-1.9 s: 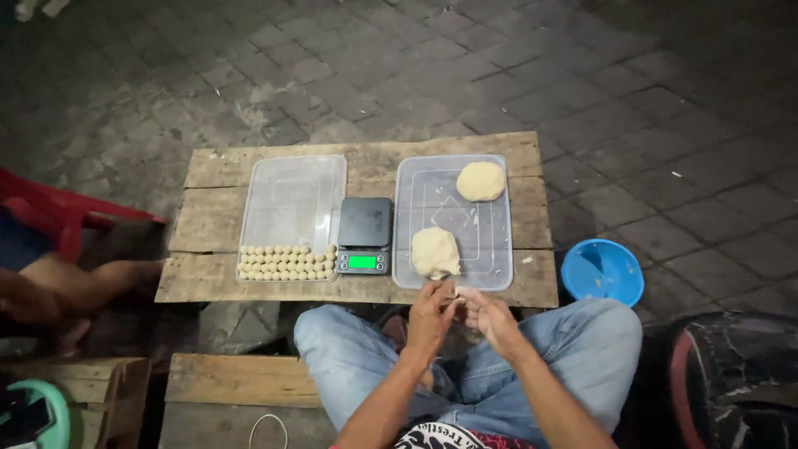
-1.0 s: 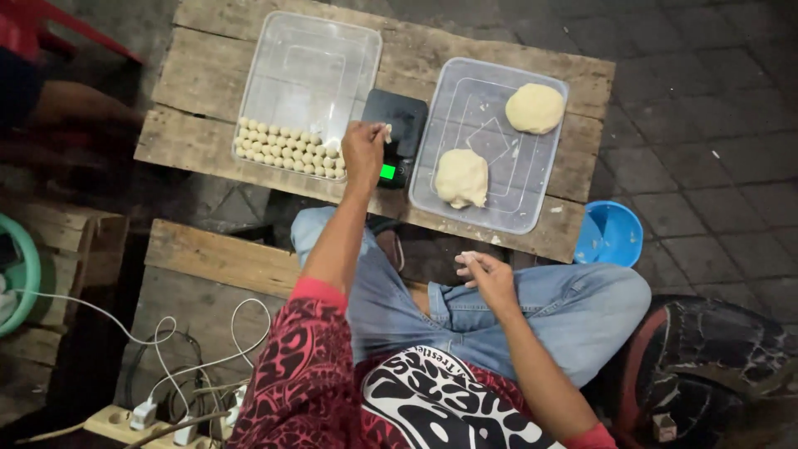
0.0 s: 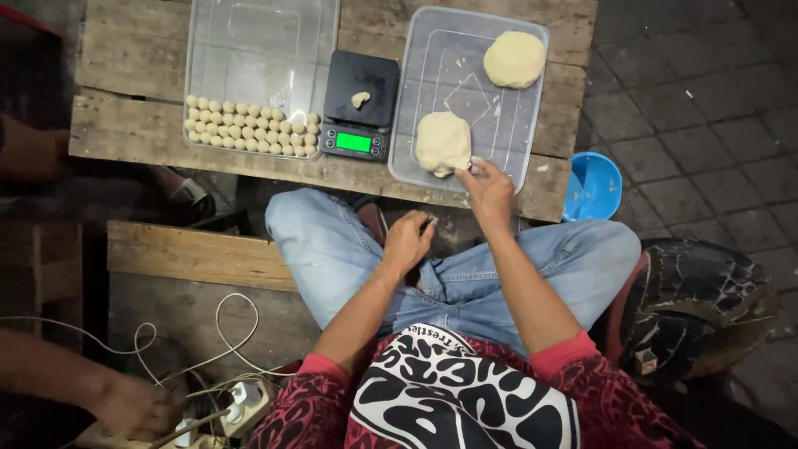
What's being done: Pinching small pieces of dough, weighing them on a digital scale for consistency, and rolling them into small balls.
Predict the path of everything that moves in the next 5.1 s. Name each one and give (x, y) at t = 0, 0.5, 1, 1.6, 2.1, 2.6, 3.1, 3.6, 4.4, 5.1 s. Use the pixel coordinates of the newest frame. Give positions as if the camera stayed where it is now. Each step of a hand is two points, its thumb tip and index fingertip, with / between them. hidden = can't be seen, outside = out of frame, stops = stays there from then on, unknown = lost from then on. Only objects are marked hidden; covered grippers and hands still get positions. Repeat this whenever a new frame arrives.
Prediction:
small dough piece: (360, 100) (360, 100) (360, 100) (360, 100) (360, 100) (369, 96) (460, 214) (464, 214) hidden hidden
left hand: (435, 229)/(432, 222) (436, 214)/(433, 209) (452, 194)/(450, 183) (454, 208)/(444, 192) (360, 117)/(357, 119) (371, 110)/(363, 109) (448, 223)/(446, 211) (448, 225)/(455, 214) (467, 261)/(437, 192) (440, 234)/(457, 223)
right hand: (458, 175)/(475, 162) (463, 175)/(467, 172) (458, 188)/(461, 184) (463, 201)/(453, 195) (465, 201)/(454, 199) (465, 207)/(466, 202) (466, 219)/(460, 212) (466, 221)/(463, 211) (461, 211)/(469, 159) (423, 265)/(417, 207)

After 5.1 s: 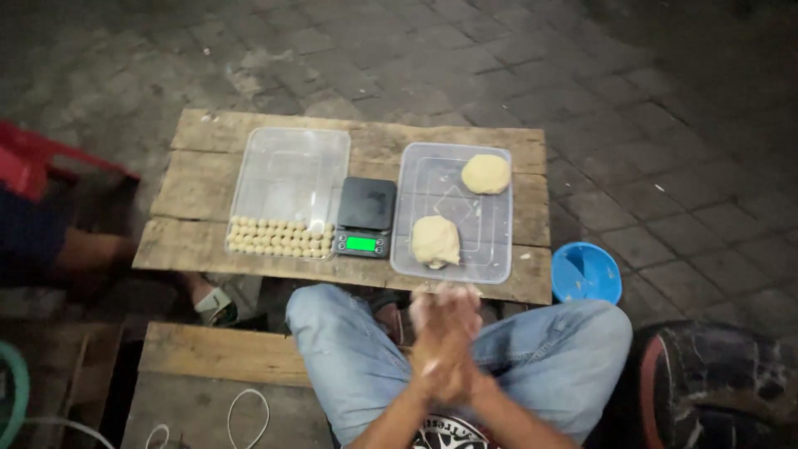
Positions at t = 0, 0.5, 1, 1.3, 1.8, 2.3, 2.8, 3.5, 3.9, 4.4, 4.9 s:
small dough piece: hidden hidden hidden hidden hidden hidden hidden hidden hidden (478, 269) (480, 298)
left hand: (445, 326)/(461, 316) (421, 311)/(453, 302) (429, 318)/(450, 323) (431, 321)/(451, 328) (413, 292)/(425, 295) (418, 302)/(423, 303) (332, 223)/(328, 212) (335, 245)/(335, 219) (450, 289)/(441, 275) (472, 282)/(471, 257) (465, 288)/(469, 258)
right hand: (427, 356)/(420, 301) (425, 356)/(416, 306) (428, 328)/(424, 285) (427, 331)/(420, 287) (424, 323)/(419, 275) (451, 294)/(454, 256) (494, 317)/(498, 293) (488, 310)/(490, 308) (457, 267)/(473, 255) (475, 273)/(483, 267) (479, 300)/(484, 292)

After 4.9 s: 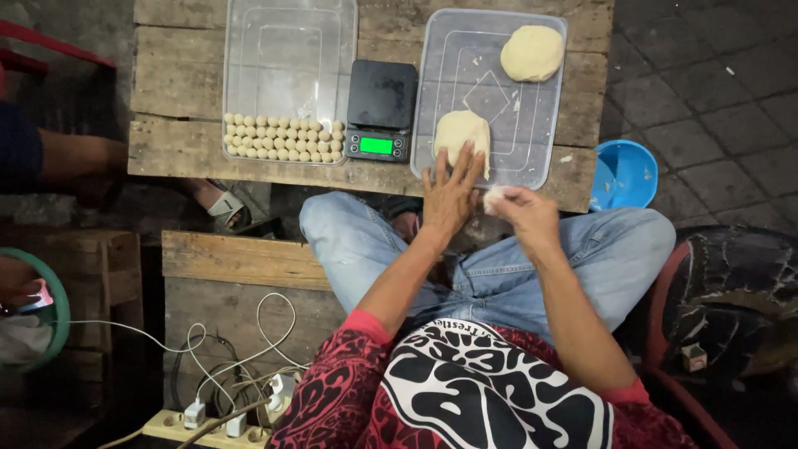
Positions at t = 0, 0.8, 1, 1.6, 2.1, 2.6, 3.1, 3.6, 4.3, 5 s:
small dough piece: (493, 198) (483, 228) (488, 234) (628, 158) (367, 28) (422, 66) (434, 95) (431, 114) (440, 74) (387, 65)
left hand: (476, 186)/(482, 153) (488, 239)/(483, 222) (485, 247)/(483, 230) (589, 158)/(630, 135) (376, 39)/(369, 23) (424, 73)/(419, 59) (438, 102)/(436, 90) (435, 120)/(433, 113) (430, 73)/(443, 84) (392, 66)/(385, 63)
right hand: (492, 201)/(498, 191) (525, 245)/(514, 217) (550, 262)/(529, 220) outside/(755, 156) (490, 109)/(497, 91) (467, 159)/(481, 154) (467, 157)/(474, 153) (466, 122)/(468, 117) (464, 123)/(442, 74) (476, 97)/(471, 79)

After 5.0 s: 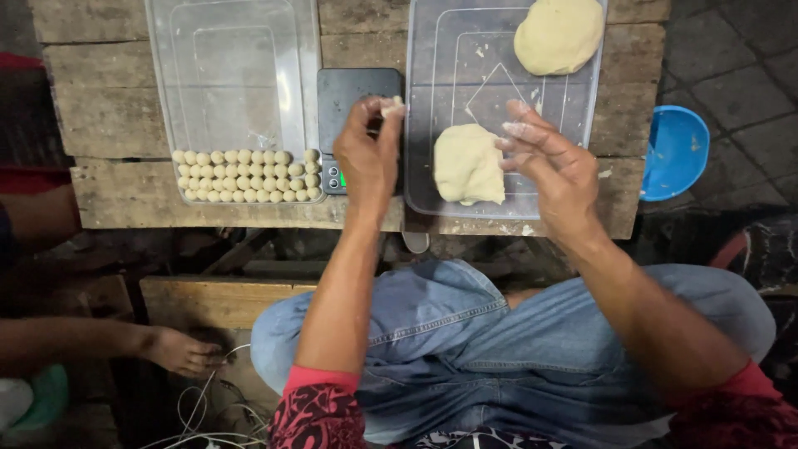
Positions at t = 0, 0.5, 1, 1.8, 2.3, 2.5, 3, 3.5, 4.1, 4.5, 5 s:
small dough piece: (393, 107) (375, 111) (364, 114) (483, 151) hidden hidden hidden hidden hidden hidden hidden
left hand: (400, 109)/(389, 103) (387, 119)/(376, 106) (354, 112)/(343, 102) (485, 163)/(473, 125) (456, 155)/(465, 135) (489, 182)/(512, 164) (492, 179)/(518, 162) (489, 188)/(488, 127) (480, 185)/(502, 173) (470, 175)/(484, 157) (470, 142)/(474, 128)
right hand: (518, 156)/(510, 128) (507, 158)/(501, 142) (511, 153)/(502, 134) (493, 157)/(500, 138) (491, 174)/(486, 135) (502, 209)/(495, 123) (485, 211)/(497, 118) (467, 223)/(464, 158) (445, 225)/(437, 149) (450, 223)/(442, 141) (465, 217)/(464, 128)

